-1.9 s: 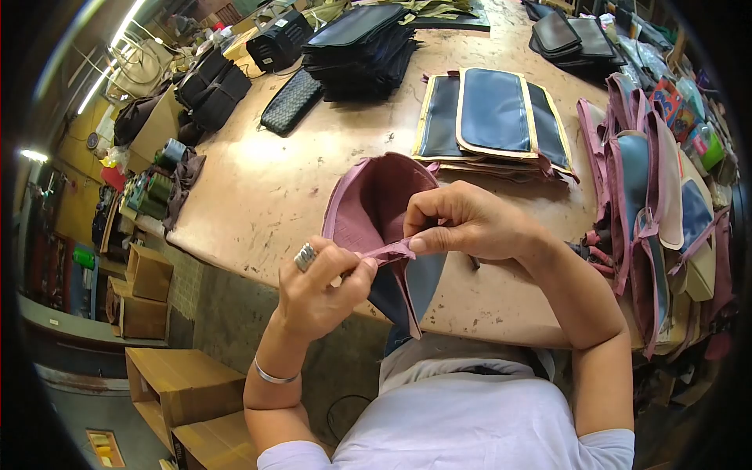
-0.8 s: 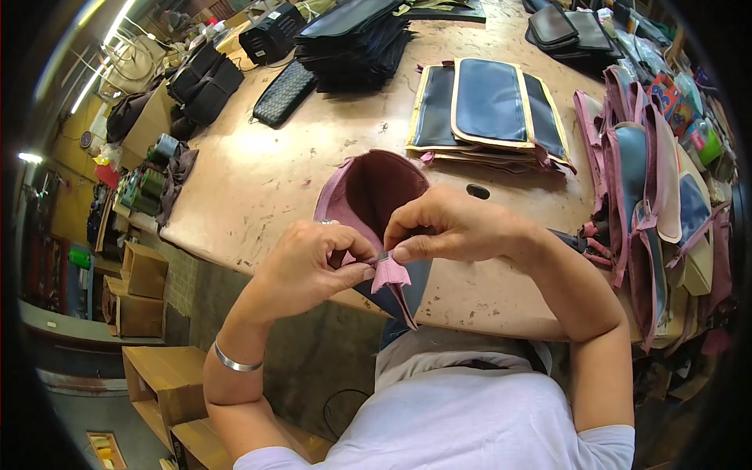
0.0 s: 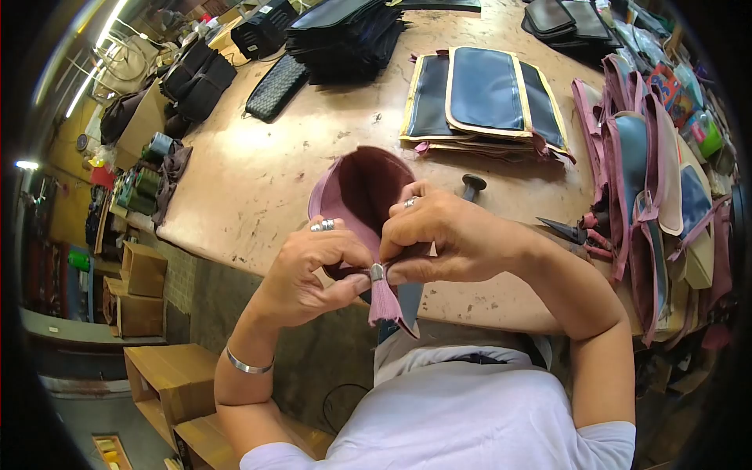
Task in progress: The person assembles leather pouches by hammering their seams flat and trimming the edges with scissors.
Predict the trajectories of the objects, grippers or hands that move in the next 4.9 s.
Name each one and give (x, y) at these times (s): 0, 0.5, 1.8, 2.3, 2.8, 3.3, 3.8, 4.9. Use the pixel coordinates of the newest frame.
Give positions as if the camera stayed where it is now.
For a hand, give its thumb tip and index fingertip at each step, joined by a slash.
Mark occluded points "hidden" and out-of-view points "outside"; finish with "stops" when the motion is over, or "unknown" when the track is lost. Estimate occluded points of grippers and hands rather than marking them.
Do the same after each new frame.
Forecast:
navy and light blue pouch with pink zipper: (367, 223) (379, 224) (436, 275) (431, 279) (460, 283) (461, 285) stops
left hand: (369, 279)/(366, 271) (380, 282)/(374, 257) (421, 262)/(430, 255) (422, 257)/(431, 257) (438, 265)/(451, 254) (445, 257)/(457, 249) (427, 262)/(443, 251) (424, 261)/(428, 252)
right hand: (391, 287)/(396, 270) (421, 257)/(411, 247) (469, 251)/(467, 243) (465, 254)/(465, 246) (489, 252)/(488, 245) (477, 252)/(478, 244) (485, 245)/(484, 240) (470, 244)/(474, 246)

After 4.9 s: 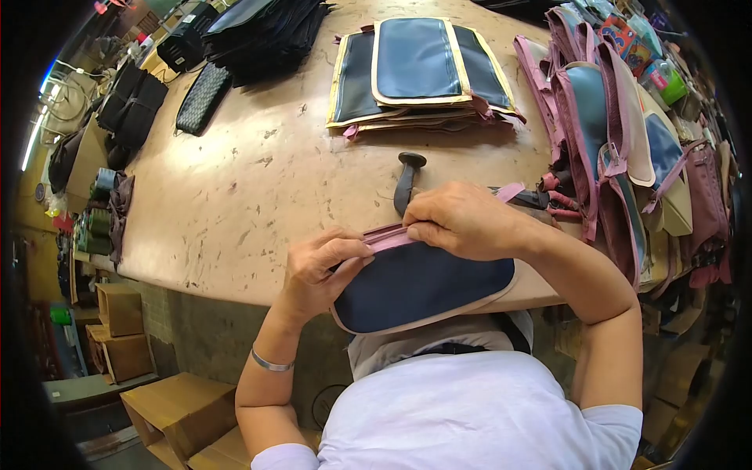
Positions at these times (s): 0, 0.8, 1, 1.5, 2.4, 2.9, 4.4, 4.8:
navy and light blue pouch with pink zipper: (417, 276) (414, 279) (416, 286) (374, 273) (305, 204) (303, 208) (429, 212) (541, 137)
hammer with wooden handle: (461, 207) (461, 207) (461, 207) (461, 207) (395, 191) (336, 281) (527, 201) (553, 229)
left hand: (366, 257)/(367, 248) (360, 260)/(359, 249) (380, 257)/(371, 251) (356, 266)/(367, 242) (303, 207)/(322, 169) (295, 205)/(306, 167) (425, 215)/(453, 185) (462, 177)/(477, 148)
right hand: (413, 231)/(420, 231) (399, 245)/(407, 237) (394, 250)/(400, 240) (408, 273)/(401, 269) (394, 199)/(365, 167) (339, 296)/(314, 265) (518, 209)/(507, 188) (526, 241)/(521, 203)

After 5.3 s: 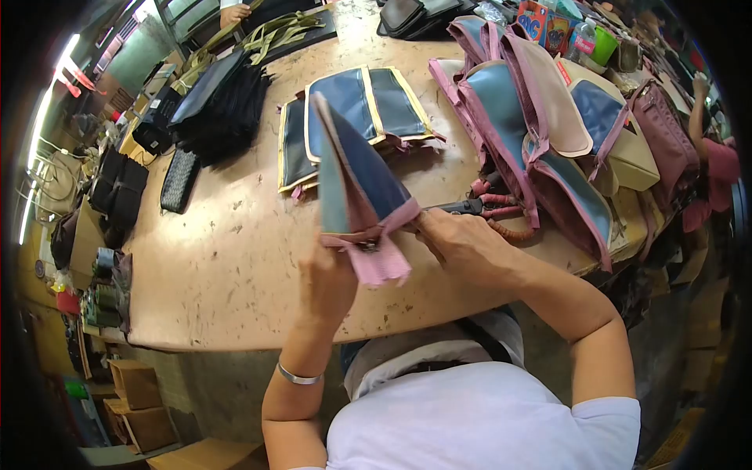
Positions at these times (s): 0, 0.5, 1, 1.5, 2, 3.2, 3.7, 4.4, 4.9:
navy and light blue pouch with pink zipper: (362, 194) (321, 234) (348, 233) (348, 238) (354, 238) (427, 134) (555, 99) stops
blue and beige pouch with pink zipper: (344, 100) (344, 100) (344, 100) (344, 100) (344, 100) (344, 100) (337, 106) (295, 71) (328, 72)
hammer with wooden handle: (435, 241) (411, 237) (439, 214) (408, 264) (400, 296) (424, 233) stops
left hand: (350, 235)/(344, 223) (346, 280)/(364, 257) (344, 257)/(367, 217) (338, 243)/(345, 217) (339, 245)/(348, 221) (336, 226)/(343, 186) (387, 115)/(382, 107) (275, 28)/(288, 36) (310, 79)/(323, 75)
right hand: (435, 238)/(417, 216) (411, 248)/(392, 225) (426, 220)/(423, 205) (403, 279)/(386, 250) (400, 305)/(379, 280) (491, 129)/(492, 111) (403, 109)/(399, 111) (389, 125)/(387, 123) (334, 109)/(326, 104)

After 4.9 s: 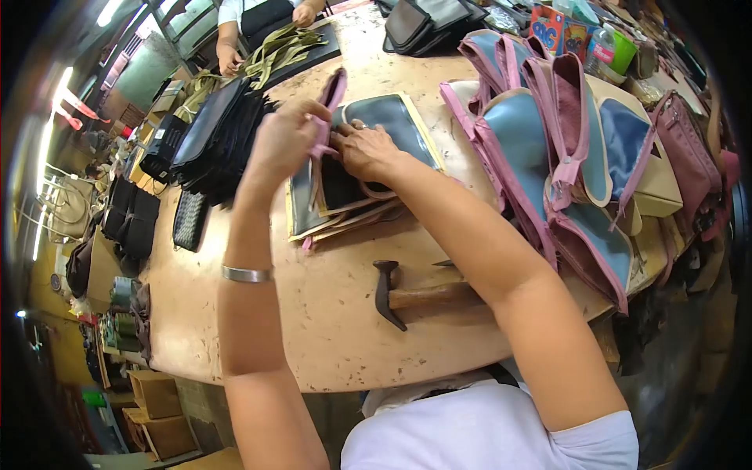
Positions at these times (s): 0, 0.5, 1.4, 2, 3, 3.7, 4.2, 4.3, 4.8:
blue and beige pouch with pink zipper: (329, 112) (327, 136) (325, 181) (308, 201) (377, 313) (379, 304) (385, 302) (386, 303) (393, 287)
left hand: (308, 125)/(323, 118) (326, 179)/(337, 163) (290, 130)/(299, 119) (266, 190)/(274, 176) (363, 291)/(357, 260) (368, 258)/(377, 241) (379, 258)/(382, 242) (381, 261)/(388, 246) (349, 330)/(362, 318)
right hand: (340, 150)/(331, 142) (331, 136)/(333, 129) (325, 126)/(306, 122) (321, 161)/(304, 164) (402, 258)/(399, 249) (377, 380)/(360, 363) (376, 378)/(362, 367) (378, 379)/(365, 367) (381, 371)/(358, 374)

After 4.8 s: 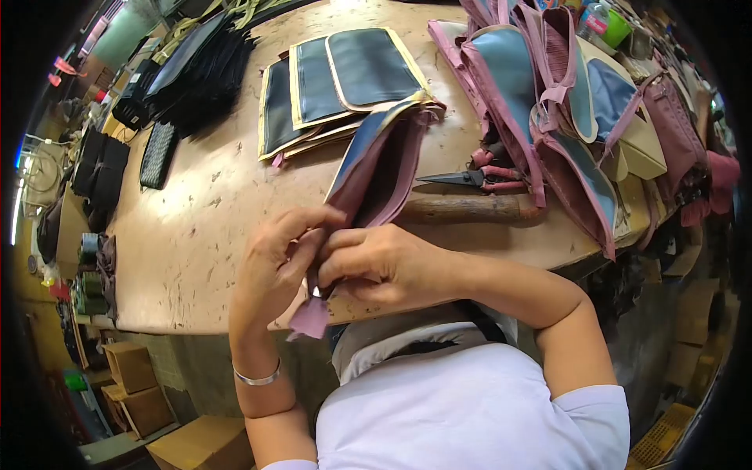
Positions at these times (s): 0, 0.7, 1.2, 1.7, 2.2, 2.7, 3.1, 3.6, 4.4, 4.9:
blue and beige pouch with pink zipper: (370, 188) (271, 221) (274, 226) (299, 195) (323, 176) (327, 175) (322, 179) (323, 180) (317, 188) (329, 204)
scissors with pink wrapped handles: (482, 179) (480, 177) (468, 172) (454, 155) (479, 243) (476, 246) (464, 243) (466, 196) (458, 173) (458, 173)
left hand: (319, 235)/(334, 220) (279, 250)/(285, 245) (323, 281)/(299, 246) (374, 279)/(353, 254) (377, 269)/(372, 245) (380, 269)/(371, 245) (382, 262)/(364, 240) (387, 264)/(368, 239) (380, 286)/(350, 264) (369, 293)/(369, 284)
right hand: (355, 288)/(328, 289) (498, 188)/(501, 170) (489, 183)/(488, 167) (473, 197)/(458, 156) (504, 261)/(510, 227) (495, 268)/(509, 228) (479, 261)/(500, 228) (478, 224)/(493, 202) (381, 273)/(365, 263) (386, 272)/(373, 267)

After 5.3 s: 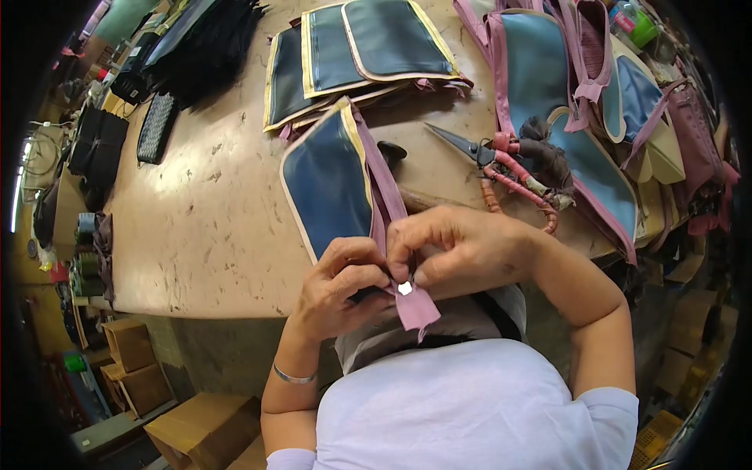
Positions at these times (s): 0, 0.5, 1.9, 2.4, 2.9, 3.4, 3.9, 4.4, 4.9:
blue and beige pouch with pink zipper: (344, 194) (339, 225) (340, 158) (338, 160) (349, 178) (349, 204) (326, 181) (319, 184) (326, 178)
left hand: (393, 294)/(383, 276) (311, 305)/(289, 300) (365, 251)/(365, 235) (372, 262)/(350, 237) (360, 255)/(349, 249) (355, 220)/(323, 224) (304, 265)/(288, 241) (310, 280)/(307, 276) (342, 293)/(326, 280)
right hand: (421, 286)/(397, 282) (389, 133)/(391, 139) (385, 271)/(368, 205) (378, 258)/(361, 207) (370, 267)/(360, 223) (376, 234)/(347, 196) (371, 245)/(332, 214) (356, 263)/(331, 233) (349, 261)/(349, 241)

